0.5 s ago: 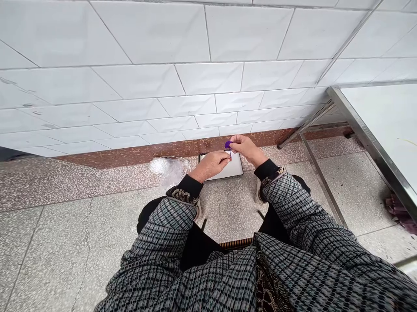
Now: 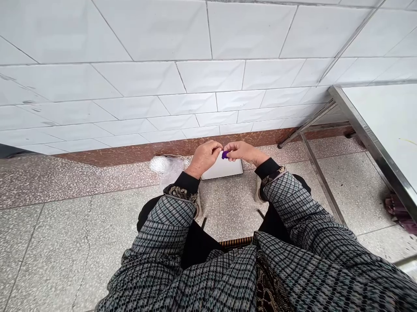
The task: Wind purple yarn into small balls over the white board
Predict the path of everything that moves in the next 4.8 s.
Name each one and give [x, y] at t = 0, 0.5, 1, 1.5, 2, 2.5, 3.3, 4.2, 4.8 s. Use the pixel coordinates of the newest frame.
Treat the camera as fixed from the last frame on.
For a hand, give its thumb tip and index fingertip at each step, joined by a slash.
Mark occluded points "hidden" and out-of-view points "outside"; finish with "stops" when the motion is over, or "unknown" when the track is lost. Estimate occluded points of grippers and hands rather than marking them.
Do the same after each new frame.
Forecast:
purple yarn ball: [225, 154] [226, 145] [228, 147] [227, 142] [223, 155] [230, 140] [230, 140] [229, 145] [229, 141]
left hand: [219, 149]/[222, 151] [225, 152]/[226, 156] [226, 153]/[228, 157] [225, 154]/[227, 159] [220, 149]/[222, 152] [228, 158]/[231, 162] stops
right hand: [225, 156]/[225, 154] [226, 146]/[227, 142] [228, 151]/[229, 148] [227, 144]/[228, 142] [225, 158]/[224, 153] [229, 143]/[231, 140] [229, 141]/[232, 138] [228, 148]/[230, 144] [227, 144]/[230, 141]

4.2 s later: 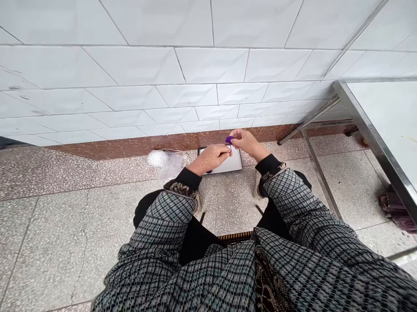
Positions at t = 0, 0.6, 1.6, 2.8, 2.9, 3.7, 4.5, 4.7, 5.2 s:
purple yarn ball: [229, 140] [229, 135] [230, 136] [227, 146] [224, 150] [227, 143] [227, 134] [229, 139] [226, 137]
purple yarn ball: [209, 172] [209, 171] [209, 170] [211, 169] [213, 169] [215, 167] [215, 164] [214, 166] [211, 169]
left hand: [228, 153]/[230, 158] [225, 153]/[228, 157] [221, 150]/[224, 153] [222, 145]/[225, 149] [218, 142]/[221, 145] [223, 148]/[226, 151] [226, 146]/[228, 150] [227, 149]/[229, 153] [225, 148]/[226, 152]
right hand: [228, 143]/[230, 139] [227, 138]/[230, 135] [228, 138]/[229, 134] [228, 149]/[228, 145] [226, 154]/[225, 147] [227, 148]/[226, 143] [225, 137]/[228, 134] [228, 142]/[230, 138] [226, 141]/[227, 136]

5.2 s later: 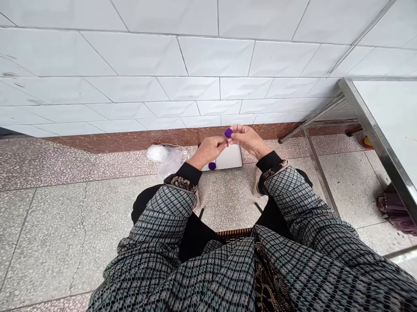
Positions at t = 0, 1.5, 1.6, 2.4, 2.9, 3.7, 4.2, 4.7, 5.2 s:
purple yarn ball: [228, 133] [228, 135] [230, 132] [227, 137] [225, 133] [229, 130] [226, 146] [231, 141] [231, 131]
purple yarn ball: [212, 166] [225, 164] stops
left hand: [226, 144]/[227, 148] [224, 141]/[226, 145] [227, 143]/[229, 147] [223, 137]/[226, 137] [226, 136]/[229, 132] [224, 138]/[228, 137] [221, 139]/[224, 142] [226, 145]/[227, 149] [227, 149]/[229, 153]
right hand: [227, 137]/[229, 132] [227, 139]/[229, 134] [227, 135]/[231, 131] [226, 140]/[228, 135] [224, 133]/[228, 132] [225, 131]/[229, 129] [226, 148]/[226, 145] [228, 146]/[229, 142] [229, 133]/[232, 131]

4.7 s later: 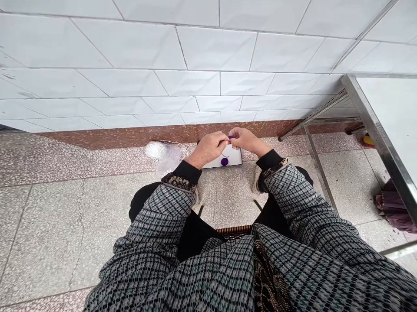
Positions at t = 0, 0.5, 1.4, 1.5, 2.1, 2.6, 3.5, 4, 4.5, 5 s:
purple yarn ball: [231, 138] [231, 127] [220, 147] [221, 138] [224, 151] [229, 141] [230, 133] [228, 140] [231, 132] [231, 132]
left hand: [226, 142]/[227, 146] [227, 146]/[229, 150] [214, 138]/[217, 143] [213, 138]/[216, 143] [217, 142]/[220, 147] [225, 146]/[227, 151] [220, 145]/[224, 148] [224, 146]/[226, 150] [227, 151]/[230, 155] [225, 147]/[227, 152]
right hand: [228, 143]/[229, 139] [229, 130]/[232, 128] [221, 149]/[221, 144] [220, 141]/[222, 136] [223, 152]/[225, 147] [228, 144]/[232, 140] [227, 133]/[229, 130] [227, 144]/[227, 139] [228, 135]/[231, 132] [227, 135]/[229, 133]

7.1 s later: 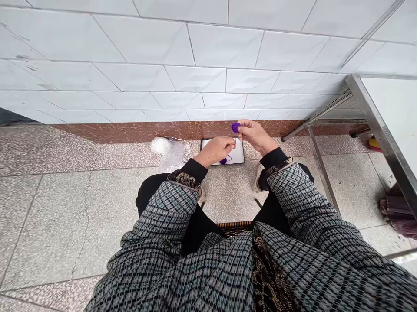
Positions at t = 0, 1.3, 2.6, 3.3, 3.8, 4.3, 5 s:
purple yarn ball: [235, 127] [229, 145] [234, 134] [234, 132] [230, 143] [233, 135] [234, 134]
left hand: [231, 145]/[233, 150] [223, 137]/[225, 142] [231, 144]/[232, 150] [231, 143]/[232, 148] [223, 135]/[225, 140] [230, 143]/[232, 148] [231, 145]/[232, 149]
right hand: [233, 130]/[236, 127] [230, 147]/[230, 141] [233, 137]/[235, 133] [233, 136]/[234, 129] [230, 147]/[228, 141] [234, 140]/[235, 134] [233, 136]/[235, 131]

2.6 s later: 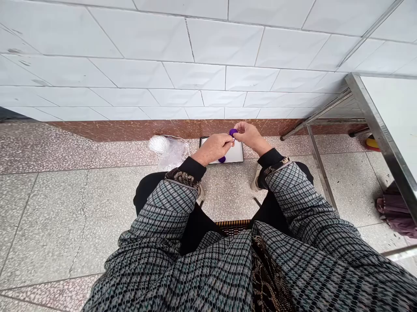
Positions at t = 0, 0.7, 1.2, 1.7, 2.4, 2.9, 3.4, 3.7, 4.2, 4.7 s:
purple yarn ball: [233, 133] [234, 131] [229, 142] [233, 134] [233, 133] [229, 140] [234, 125] [230, 141] [234, 127] [229, 141]
left hand: [231, 143]/[232, 148] [230, 142]/[232, 146] [222, 134]/[224, 139] [230, 142]/[232, 146] [231, 143]/[232, 148] [223, 134]/[226, 138] [228, 139]/[229, 144] [227, 138]/[228, 143] [228, 139]/[229, 144] [223, 135]/[224, 140]
right hand: [232, 135]/[234, 132] [232, 135]/[233, 128] [229, 145]/[227, 140] [233, 138]/[234, 132] [232, 135]/[234, 130] [229, 145]/[227, 140] [231, 131]/[233, 126] [231, 146]/[230, 139] [230, 132]/[234, 126] [229, 147]/[228, 140]

